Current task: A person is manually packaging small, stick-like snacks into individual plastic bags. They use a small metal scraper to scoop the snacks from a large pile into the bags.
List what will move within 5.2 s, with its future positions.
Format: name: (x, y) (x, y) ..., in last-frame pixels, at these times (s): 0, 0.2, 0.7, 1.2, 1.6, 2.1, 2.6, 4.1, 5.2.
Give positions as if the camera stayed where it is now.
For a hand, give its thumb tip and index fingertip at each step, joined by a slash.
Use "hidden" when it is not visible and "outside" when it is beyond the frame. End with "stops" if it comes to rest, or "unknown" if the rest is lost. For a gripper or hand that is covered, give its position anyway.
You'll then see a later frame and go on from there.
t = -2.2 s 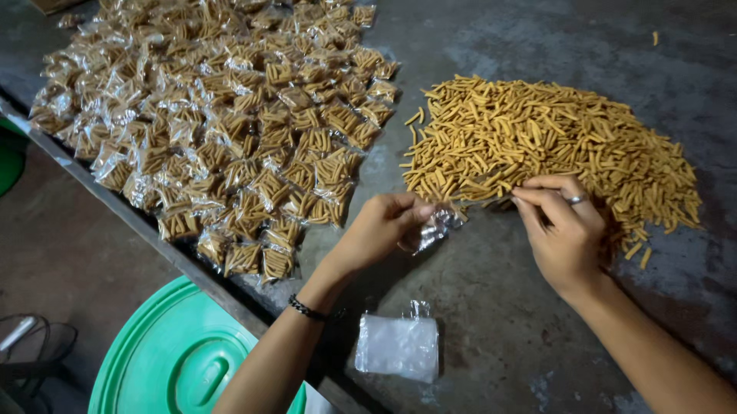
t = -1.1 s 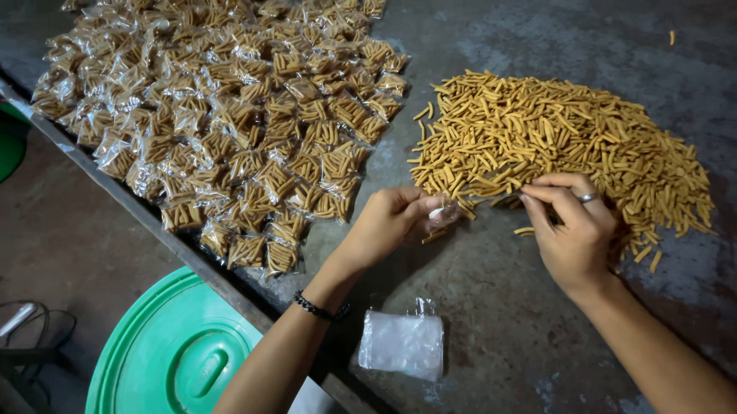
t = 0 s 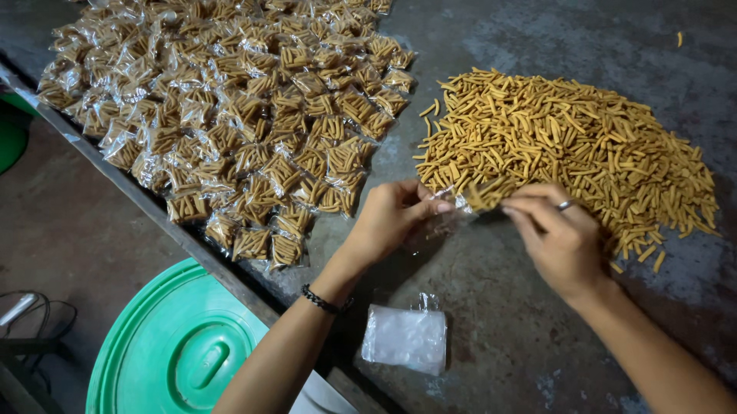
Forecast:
small metal scraper: (487, 206) (496, 194) (490, 191) (464, 228) (474, 220) (504, 187) hidden hidden (505, 197)
small clear plastic bag: (442, 214) (445, 211) (439, 217) (440, 242) (463, 235) (460, 246) (451, 200) (462, 231) (470, 234)
left hand: (447, 208)/(432, 212) (446, 199)/(427, 217) (447, 199)/(427, 212) (461, 220)/(454, 225) (457, 252)/(461, 240) (468, 255)/(476, 253) (454, 224)/(461, 204) (479, 246)/(477, 243) (475, 254)/(485, 224)
right hand: (510, 205)/(504, 206) (528, 189)/(532, 184) (522, 197)/(526, 192) (493, 216)/(484, 217) (502, 220)/(494, 217) (544, 186)/(539, 191) (457, 270)/(447, 239) (479, 188)/(475, 177) (500, 195)/(500, 189)

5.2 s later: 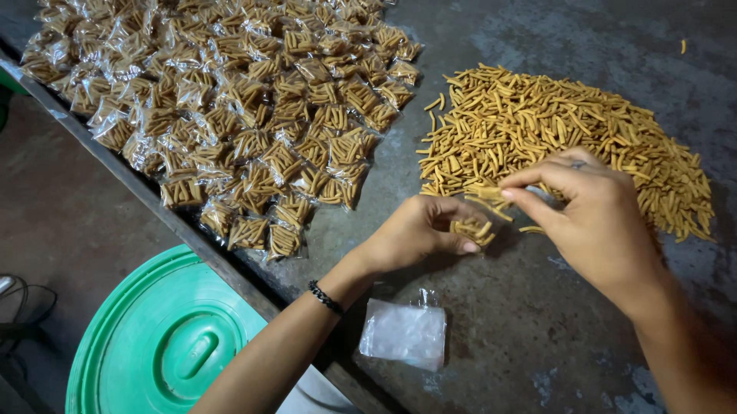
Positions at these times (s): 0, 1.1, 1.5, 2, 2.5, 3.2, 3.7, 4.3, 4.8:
small clear plastic bag: (472, 231) (474, 227) (480, 227) (478, 233) (480, 230) (474, 231) (471, 176) (470, 195) (476, 209)
left hand: (476, 252)/(487, 222) (478, 239)/(489, 220) (480, 246)/(491, 223) (479, 253)/(475, 231) (482, 243)/(494, 220) (474, 219)/(469, 214) (455, 186)/(446, 193) (478, 212)/(473, 165) (467, 238)/(481, 190)
right hand: (507, 193)/(507, 187) (514, 194)/(501, 189) (518, 200)/(517, 191) (531, 203)/(531, 193) (495, 211)/(507, 216) (497, 195)/(483, 195) (477, 197)/(493, 197) (476, 203)/(477, 184) (488, 195)/(481, 196)

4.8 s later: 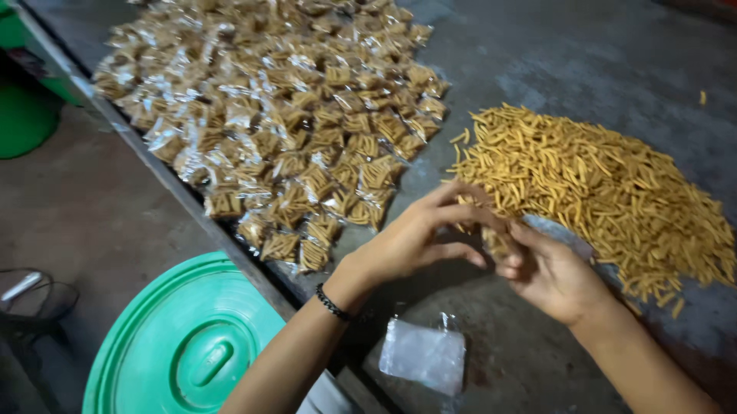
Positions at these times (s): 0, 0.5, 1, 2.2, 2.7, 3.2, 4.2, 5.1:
small metal scraper: (558, 236) (558, 236) (545, 225) (515, 222) (522, 220) (517, 221) (521, 216) (527, 207)
small clear plastic bag: (496, 238) (461, 218) (286, 43) hidden hidden hidden hidden hidden
small clear plastic bag: hidden hidden hidden (478, 215) (467, 233) (471, 223) (487, 243) (495, 254)
left hand: (488, 265)/(503, 221) (447, 215)/(453, 209) (315, 61)/(302, 58) (467, 205)/(469, 208) (466, 224)/(463, 225) (468, 209)/(460, 228) (492, 261)/(499, 238) (499, 269)/(511, 263)
right hand: (508, 227)/(501, 226) (485, 243)/(459, 243) (551, 251)/(547, 242) (531, 226)/(530, 219) (542, 216)/(536, 217) (541, 218)/(536, 218) (537, 216)/(526, 220) (515, 241)/(503, 232)

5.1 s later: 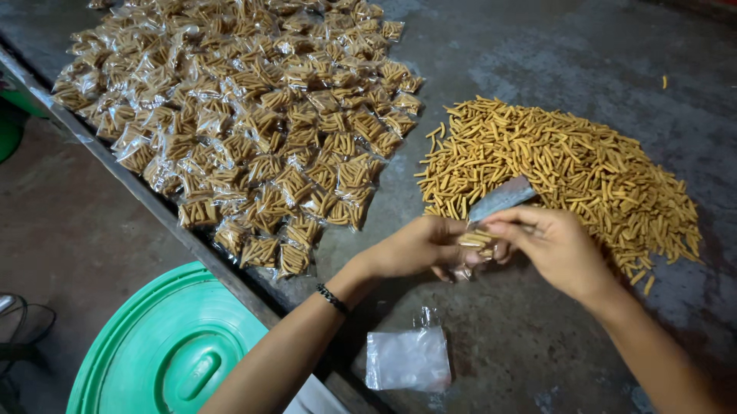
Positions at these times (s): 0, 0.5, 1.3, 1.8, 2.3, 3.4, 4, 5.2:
small clear plastic bag: (474, 246) (475, 248) (480, 252) (505, 250) (475, 234) (468, 247) (460, 249) (473, 247)
left hand: (478, 260)/(490, 253) (480, 268)/(477, 247) (479, 268)/(491, 245) (480, 248)/(506, 236) (472, 236)/(473, 220) (473, 249)/(473, 248) (469, 252)/(467, 246) (477, 262)/(488, 234)
right hand: (492, 232)/(482, 223) (495, 243)/(483, 235) (488, 245)/(482, 238) (509, 245)/(516, 256) (484, 242)/(482, 227) (502, 224)/(484, 222) (471, 246)/(469, 235) (479, 236)/(485, 231)

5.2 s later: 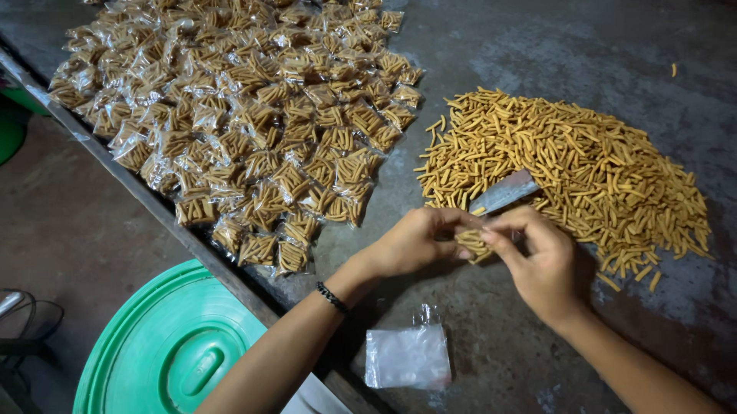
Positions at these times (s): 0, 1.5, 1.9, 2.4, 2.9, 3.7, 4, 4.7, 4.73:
small clear plastic bag: (474, 243) (476, 241) (481, 202) (496, 223) (259, 41) hidden hidden hidden hidden
small clear plastic bag: hidden hidden hidden hidden hidden hidden (424, 304) (449, 223) (449, 225)
left hand: (478, 258)/(490, 229) (479, 230)/(477, 219) (470, 216)/(464, 209) (496, 268)/(509, 205) (266, 22)/(273, 38) (418, 328)/(411, 327) (396, 311)/(413, 303) (453, 209)/(449, 206) (452, 212)/(447, 207)
right hand: (480, 232)/(487, 226) (496, 222)/(483, 209) (498, 213)/(507, 213) (516, 214)/(536, 233) (470, 241)/(473, 247) (515, 215)/(511, 199) (484, 192)/(489, 201) (516, 198)/(515, 194) (517, 196)/(516, 193)

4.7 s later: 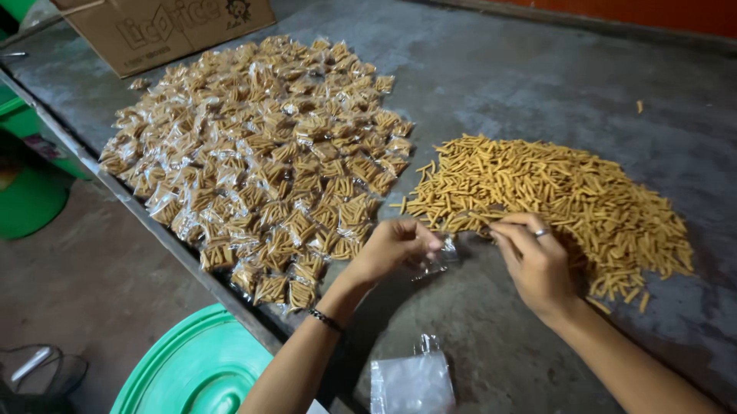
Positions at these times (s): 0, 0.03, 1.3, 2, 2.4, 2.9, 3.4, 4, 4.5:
small metal scraper: (481, 231) (481, 232) (459, 238) (449, 254) (473, 228) (483, 218) stops
small clear plastic bag: (436, 258) (437, 260) (434, 243) (434, 271) (446, 270) (456, 270) (465, 266) (461, 266) (461, 273)
left hand: (438, 245)/(436, 243) (438, 247)/(434, 244) (433, 237)/(435, 239) (450, 266)/(455, 249) (451, 296)/(457, 276) (460, 288)/(464, 274) (464, 277)/(469, 271) (466, 278)/(473, 265) (455, 261)/(455, 252)
right hand: (493, 231)/(490, 228) (493, 230)/(491, 227) (478, 238)/(476, 237) (464, 263)/(459, 259) (497, 231)/(493, 223) (460, 259)/(452, 252) (478, 239)/(465, 226) (466, 258)/(472, 257) (484, 262)/(470, 250)

